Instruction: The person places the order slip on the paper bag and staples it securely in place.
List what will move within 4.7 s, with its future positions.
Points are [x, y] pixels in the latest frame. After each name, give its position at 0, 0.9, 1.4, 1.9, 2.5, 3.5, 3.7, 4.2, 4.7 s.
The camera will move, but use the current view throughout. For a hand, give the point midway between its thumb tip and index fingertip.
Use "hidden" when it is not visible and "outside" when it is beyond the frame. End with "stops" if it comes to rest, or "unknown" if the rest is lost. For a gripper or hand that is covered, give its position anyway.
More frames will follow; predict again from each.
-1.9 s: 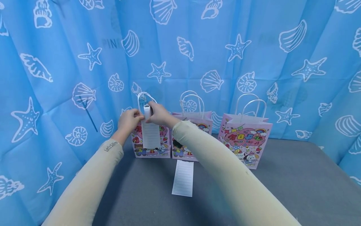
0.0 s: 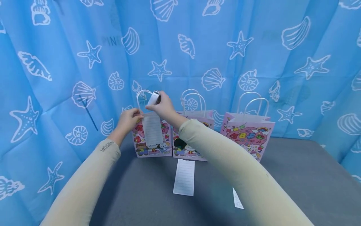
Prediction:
small white stapler: [153, 99] [192, 98] [218, 100] [242, 104] [260, 110] [279, 118] [282, 122] [286, 134] [286, 143]
left hand: [146, 115] [138, 113] [132, 120] [131, 128] [132, 136] [139, 146] [140, 147] [145, 151] [150, 151]
right hand: [153, 102] [191, 101] [214, 102] [235, 105] [253, 110] [275, 116] [279, 119] [282, 131] [280, 139]

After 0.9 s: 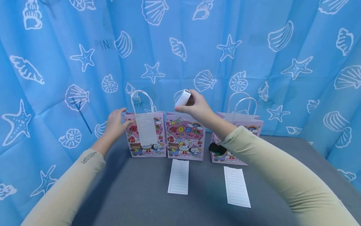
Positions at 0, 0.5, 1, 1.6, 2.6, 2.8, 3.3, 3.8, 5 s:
small white stapler: [183, 99] [206, 100] [228, 103] [245, 109] [263, 116] [266, 120] [270, 130] [271, 140] [274, 162]
left hand: [132, 115] [126, 121] [124, 129] [126, 137] [133, 146] [134, 148] [138, 151] [144, 151] [152, 154]
right hand: [182, 102] [204, 102] [224, 104] [241, 109] [261, 114] [265, 117] [269, 128] [267, 137] [274, 157]

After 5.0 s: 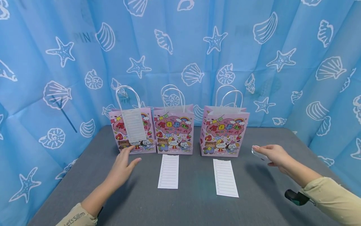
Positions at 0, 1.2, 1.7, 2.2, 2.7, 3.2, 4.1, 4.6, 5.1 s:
small white stapler: [259, 154] [253, 167] stops
left hand: [141, 152] [147, 156] [148, 158] [150, 160] [156, 165] [159, 167] [164, 166] [167, 167] [167, 169]
right hand: [260, 149] [258, 161] [259, 161] unknown

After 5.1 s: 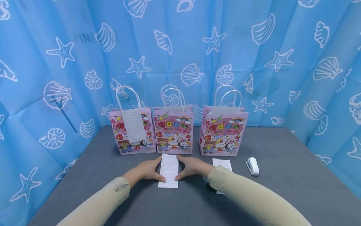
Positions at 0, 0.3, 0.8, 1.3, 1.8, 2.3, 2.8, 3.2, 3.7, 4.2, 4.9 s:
white lined order slip: [169, 171] [169, 171] [168, 171] [169, 167] [173, 158] [176, 153] [177, 143] [176, 138] [175, 130] [175, 128] [175, 127]
left hand: [167, 168] [167, 166] [166, 163] [166, 158] [168, 152] [171, 148] [169, 129] [168, 119] [171, 109] [172, 113] [172, 113]
right hand: [179, 167] [178, 168] [179, 168] [182, 157] [186, 145] [187, 138] [189, 129] [188, 124] [187, 119] [186, 116] [185, 111]

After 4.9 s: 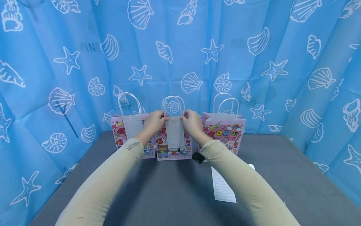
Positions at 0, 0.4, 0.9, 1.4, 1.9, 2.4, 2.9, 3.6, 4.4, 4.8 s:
right hand: [185, 116] [185, 116] [195, 115] [217, 117] [234, 125] [244, 133] [248, 146] [255, 156] [256, 169] [255, 171]

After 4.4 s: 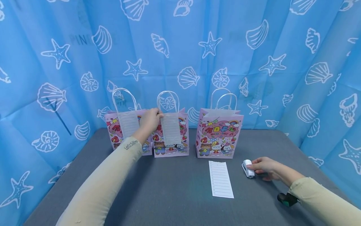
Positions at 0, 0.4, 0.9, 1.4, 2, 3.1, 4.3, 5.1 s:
small white stapler: [248, 168] [248, 169] [247, 169] [246, 163] [243, 156] [237, 142] [228, 142] [216, 132]
right hand: [253, 165] [252, 167] [253, 166] [250, 163] [244, 155] [238, 140] [228, 136] [217, 128]

